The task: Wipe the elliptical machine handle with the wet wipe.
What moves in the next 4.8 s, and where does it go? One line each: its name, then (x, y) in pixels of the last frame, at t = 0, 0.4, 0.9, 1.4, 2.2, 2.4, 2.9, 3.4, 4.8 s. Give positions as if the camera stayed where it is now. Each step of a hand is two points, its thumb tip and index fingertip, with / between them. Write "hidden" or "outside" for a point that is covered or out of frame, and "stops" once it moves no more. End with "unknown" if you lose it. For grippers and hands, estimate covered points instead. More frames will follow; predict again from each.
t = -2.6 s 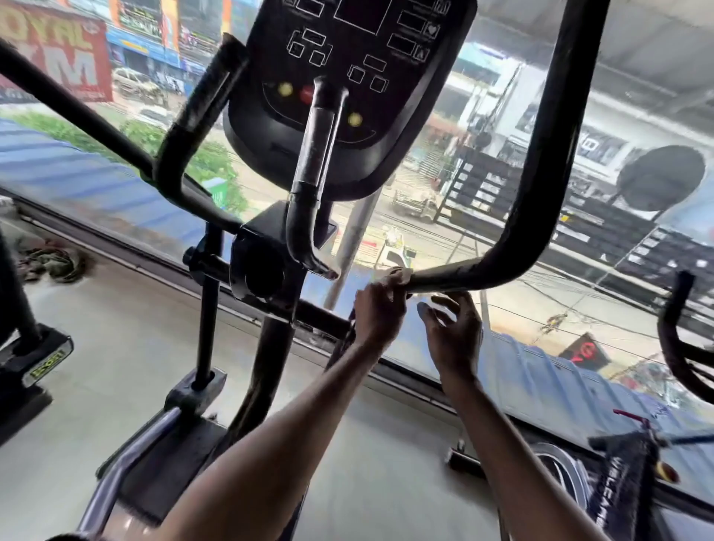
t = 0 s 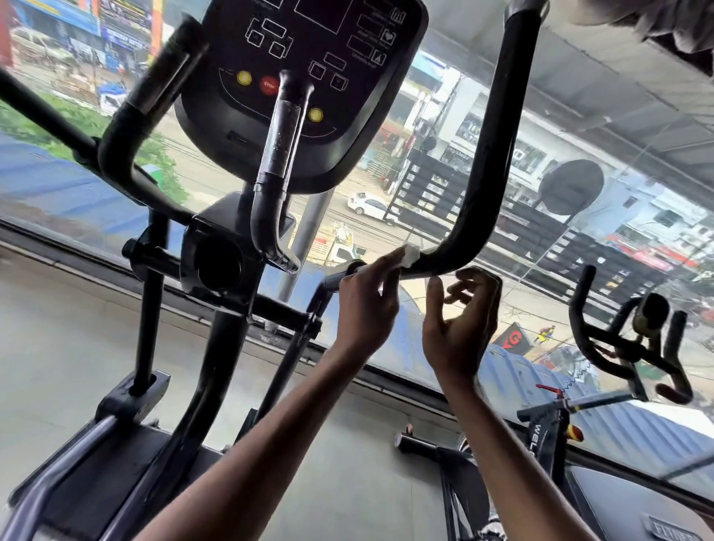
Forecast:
white wet wipe: (409, 255) (395, 248) (419, 230) (444, 211) (466, 168) (466, 176) (481, 113) (493, 68) (476, 100)
left hand: (390, 268)/(394, 245) (402, 269)/(408, 248) (388, 278)/(402, 251) (413, 269)/(420, 237) (458, 220)/(463, 244) (470, 209)/(470, 234) (485, 169)/(470, 163) (488, 159)/(480, 166) (463, 203)/(452, 233)
right hand: (441, 275)/(454, 275) (403, 260)/(410, 236) (434, 239)/(429, 233) (450, 222)/(451, 228) (478, 164)/(476, 162) (484, 164)/(480, 161) (503, 102)/(496, 100) (512, 62)/(505, 62) (489, 85)/(484, 97)

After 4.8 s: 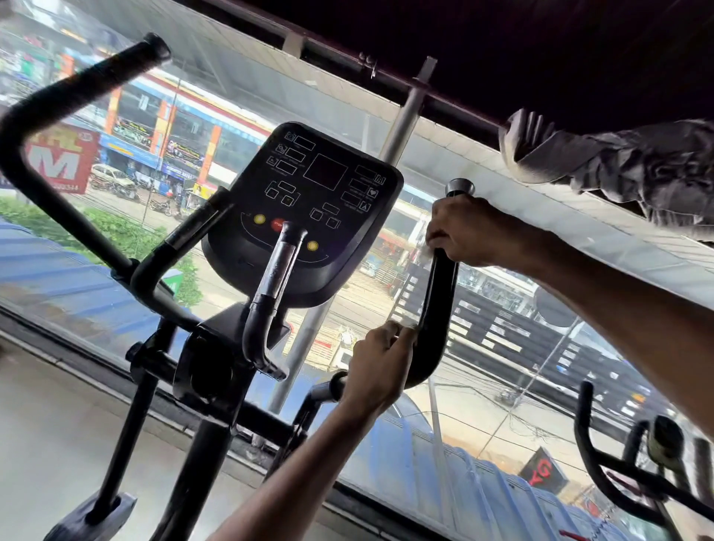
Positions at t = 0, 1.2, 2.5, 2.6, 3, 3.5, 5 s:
white wet wipe: (426, 247) (386, 369) (354, 369) (354, 372) (344, 386) (345, 388) outside
left hand: (412, 328)/(410, 351) (371, 390)/(382, 359) (344, 377)/(353, 369) (349, 377)/(360, 381) (337, 393)/(345, 385) (335, 399)/(343, 388) outside
right hand: (433, 238)/(433, 245) (408, 370)/(400, 383) (389, 412)/(395, 395) (386, 409)/(395, 388) (381, 408)/(383, 390) (374, 412)/(376, 396) outside

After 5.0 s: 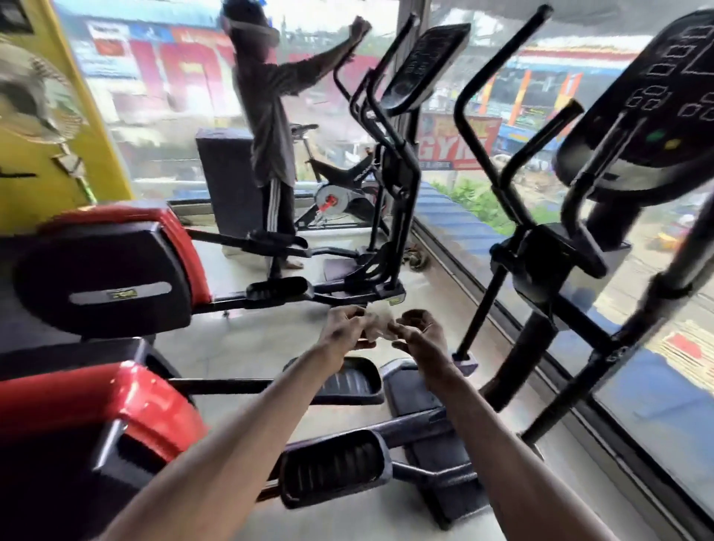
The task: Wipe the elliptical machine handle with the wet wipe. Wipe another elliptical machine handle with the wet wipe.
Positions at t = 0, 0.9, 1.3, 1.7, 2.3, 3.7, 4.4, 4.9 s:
white wet wipe: (379, 321) outside outside outside outside (107, 138) (320, 78) (444, 54)
left hand: (372, 321)/(376, 325) outside outside outside outside (99, 127)/(102, 127) (313, 75)/(322, 77) (429, 63)/(438, 63)
right hand: (388, 326)/(398, 321) outside outside outside outside (116, 132)/(115, 137) (322, 76)/(323, 79) (446, 53)/(444, 49)

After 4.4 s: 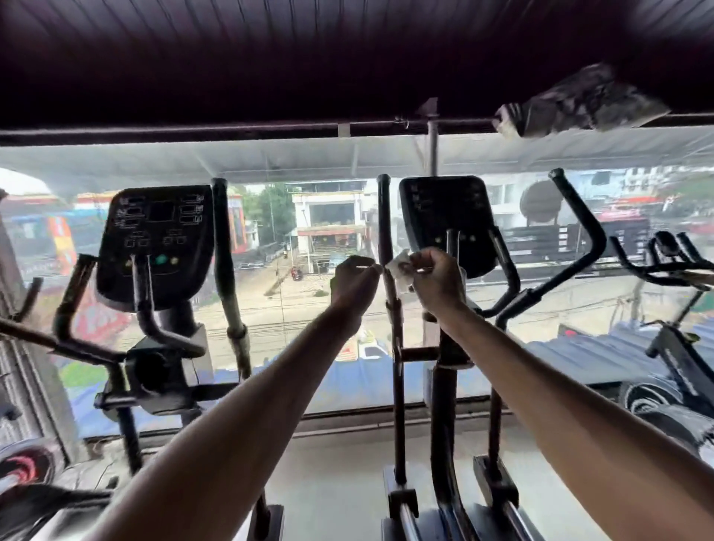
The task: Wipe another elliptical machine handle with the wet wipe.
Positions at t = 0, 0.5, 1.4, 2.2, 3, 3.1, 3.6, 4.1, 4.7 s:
white wet wipe: (399, 269) (391, 214) (382, 180) (378, 183) (379, 214) (378, 204) (375, 213) (376, 224) (376, 211)
left hand: (383, 269)/(381, 267) (379, 223)/(375, 222) (379, 216)/(384, 214) (377, 220)/(386, 223) (378, 229)/(389, 232) (379, 230)/(388, 232) (378, 236)/(387, 235) (378, 244)/(387, 245) (378, 247)/(387, 245)
right hand: (395, 266)/(407, 267) (388, 213)/(391, 210) (382, 180)/(380, 181) (379, 182)/(379, 183) (377, 217)/(377, 214) (376, 204)/(377, 204) (375, 215)/(377, 215) (377, 225)/(376, 226) (374, 213)/(375, 212)

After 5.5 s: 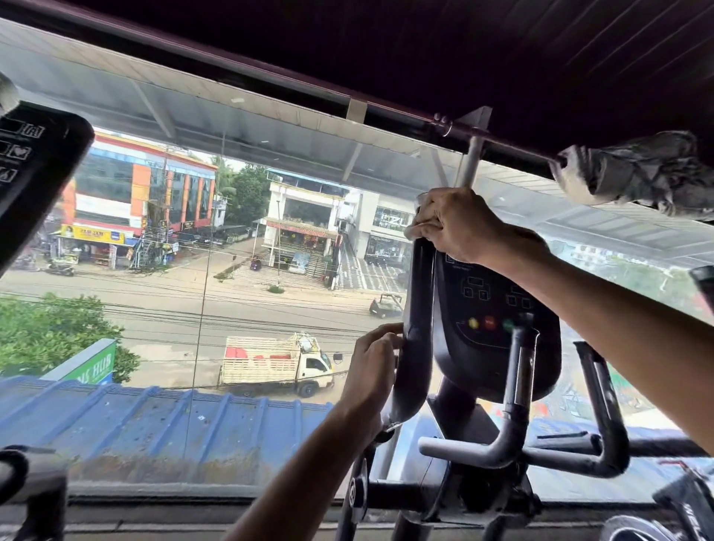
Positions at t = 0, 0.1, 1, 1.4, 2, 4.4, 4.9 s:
white wet wipe: (413, 231) (407, 270) (410, 354) (408, 374) (414, 416) (399, 420) (405, 414)
left hand: (397, 348)/(424, 339) (399, 349)/(423, 344) (397, 366)/(416, 359) (394, 354)/(416, 360) (401, 360)/(416, 366) (414, 389)/(425, 390) unknown
right hand: (410, 240)/(411, 235) (408, 273)/(405, 268) (422, 354)/(420, 343) (409, 390)/(411, 375) (414, 420)/(409, 424) (404, 419)/(400, 414) unknown

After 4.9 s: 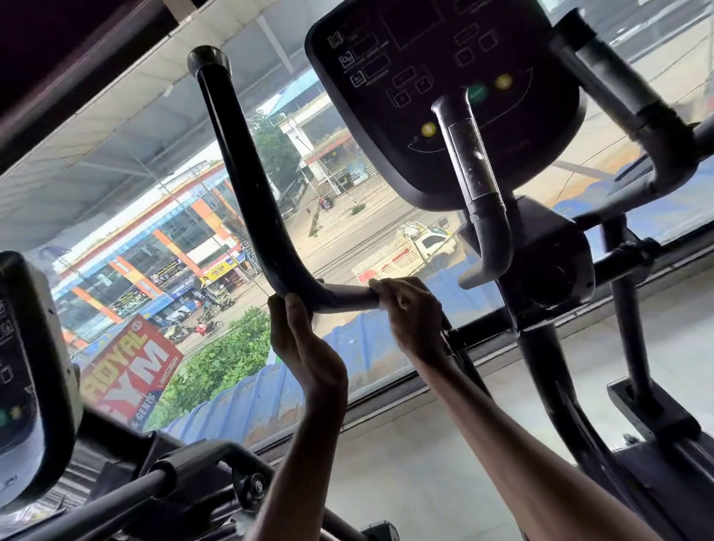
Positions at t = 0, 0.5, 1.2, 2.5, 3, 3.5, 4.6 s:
white wet wipe: (380, 285) (365, 282) (365, 290) hidden (354, 283) (333, 278) (248, 161)

